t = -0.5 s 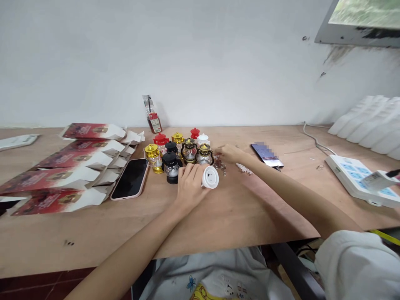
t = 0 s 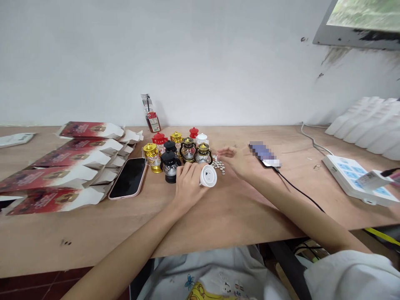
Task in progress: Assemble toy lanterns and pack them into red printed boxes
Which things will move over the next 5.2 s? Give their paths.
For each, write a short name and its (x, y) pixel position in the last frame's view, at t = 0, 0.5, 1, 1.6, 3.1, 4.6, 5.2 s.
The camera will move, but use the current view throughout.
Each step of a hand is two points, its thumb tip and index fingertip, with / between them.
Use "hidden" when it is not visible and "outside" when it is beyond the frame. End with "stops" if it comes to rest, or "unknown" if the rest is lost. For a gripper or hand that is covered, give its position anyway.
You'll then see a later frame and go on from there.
white toy lantern: (205, 176) (201, 171) (202, 172) (204, 174) (205, 174) (202, 170) (200, 168)
left hand: (209, 178)/(207, 167) (206, 173)/(201, 164) (207, 174)/(203, 165) (208, 175)/(206, 166) (208, 175)/(206, 165) (210, 175)/(203, 164) (209, 172)/(200, 161)
right hand: (216, 157)/(217, 153) (213, 178)/(212, 176) (215, 173)/(213, 174) (211, 174)/(213, 175) (222, 158)/(220, 161) (248, 148)/(242, 139) (249, 142)/(246, 142)

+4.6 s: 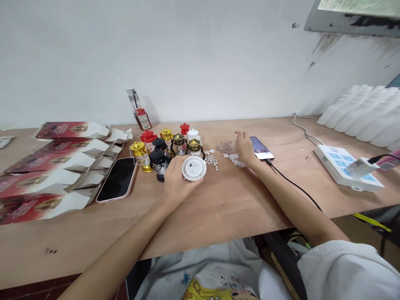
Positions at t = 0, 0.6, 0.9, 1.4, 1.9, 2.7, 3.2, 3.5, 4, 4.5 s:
white toy lantern: (193, 167) (191, 165) (191, 165) (191, 165) (186, 161) stops
left hand: (201, 171)/(193, 161) (200, 168)/(190, 158) (200, 168)/(191, 158) (200, 168)/(191, 157) (193, 162)/(181, 153) (192, 163)/(180, 155) (184, 155)/(174, 155) unknown
right hand: (241, 142)/(235, 133) (242, 136)/(239, 136) (243, 135)/(241, 135) (246, 134)/(244, 135) (225, 146)/(228, 149) (217, 202)/(206, 185) (209, 172)/(205, 152) (211, 167)/(208, 148) (210, 168)/(206, 149) (210, 169)/(210, 150)

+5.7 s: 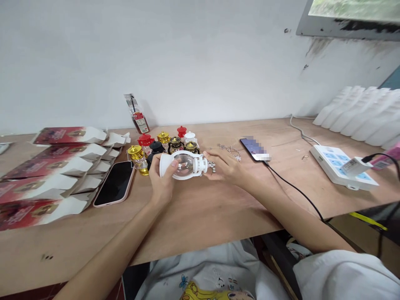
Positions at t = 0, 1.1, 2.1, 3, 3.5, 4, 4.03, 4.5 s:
white toy lantern: (184, 165) (199, 168) (202, 169) (245, 139) (242, 142) stops
red printed box: (69, 135) (69, 135) (61, 136) (114, 112) (171, 151) (174, 155) stops
left hand: (177, 161)/(170, 159) (196, 180)/(195, 173) (101, 148)/(85, 136) (136, 136)/(95, 107) (185, 171)/(170, 163) (193, 178)/(190, 175) (193, 178)/(191, 176) (197, 179)/(195, 171)
right hand: (206, 170)/(203, 157) (203, 182)/(194, 181) (197, 179)/(205, 152) (236, 139)/(248, 134) (236, 140)/(247, 132) (207, 181)/(210, 165) (206, 182)/(208, 167) (208, 182)/(197, 179)

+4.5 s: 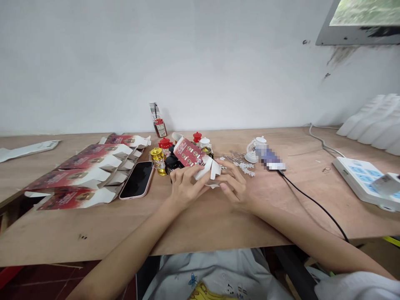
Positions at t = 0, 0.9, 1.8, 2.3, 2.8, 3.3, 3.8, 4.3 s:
red printed box: (194, 157) (195, 157) (196, 165) (186, 166) (190, 168) (188, 168) (193, 170) (198, 172)
left hand: (212, 181)/(210, 173) (211, 183)/(208, 185) (216, 188)/(215, 176) (210, 182)/(207, 179) (211, 186)/(211, 183) (211, 187)/(204, 182) (215, 187)/(211, 182) (216, 197)/(217, 194)
right hand: (222, 184)/(212, 181) (232, 174)/(219, 176) (230, 183)/(225, 181) (228, 182)/(226, 173) (216, 187)/(220, 183) (214, 187)/(218, 175) (217, 184)/(216, 177) (220, 197)/(210, 176)

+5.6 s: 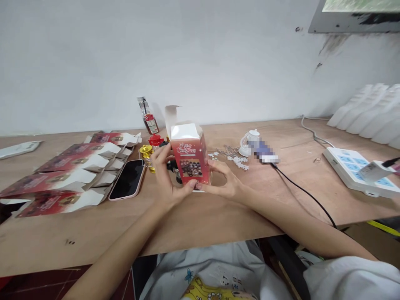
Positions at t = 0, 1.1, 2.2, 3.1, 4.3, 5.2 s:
white toy lantern: (249, 143) (249, 143) (254, 124) (202, 159) hidden hidden
red printed box: (190, 158) (196, 164) (208, 171) (207, 172) (208, 171) (219, 166)
left hand: (197, 181)/(169, 144) (196, 177)/(180, 151) (208, 186)/(189, 162) (208, 184)/(191, 156) (206, 184)/(205, 155) (214, 194)/(208, 165)

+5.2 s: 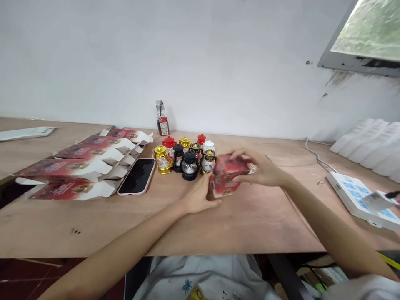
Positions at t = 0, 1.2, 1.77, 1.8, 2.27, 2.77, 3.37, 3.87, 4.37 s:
red printed box: (229, 174) (184, 133) (185, 128) stops
gold toy lantern: (163, 159) (163, 159) (163, 159) (163, 159) (163, 163) (202, 132) (219, 173) (214, 172) (214, 174)
left hand: (221, 201)/(218, 172) (218, 199)/(219, 187) (214, 197)/(217, 187) (214, 197)/(217, 187) (215, 198)/(218, 188) (217, 196)/(222, 194) (221, 181)/(213, 171) (214, 179)/(207, 172) (212, 179)/(207, 172)
right hand: (235, 180)/(232, 162) (180, 129)/(177, 130) (182, 164)/(178, 154) (180, 163)/(176, 153) (161, 166)/(155, 152) (212, 121)/(206, 127) (229, 160)/(226, 164) (232, 158)/(233, 166) (232, 160)/(232, 168)

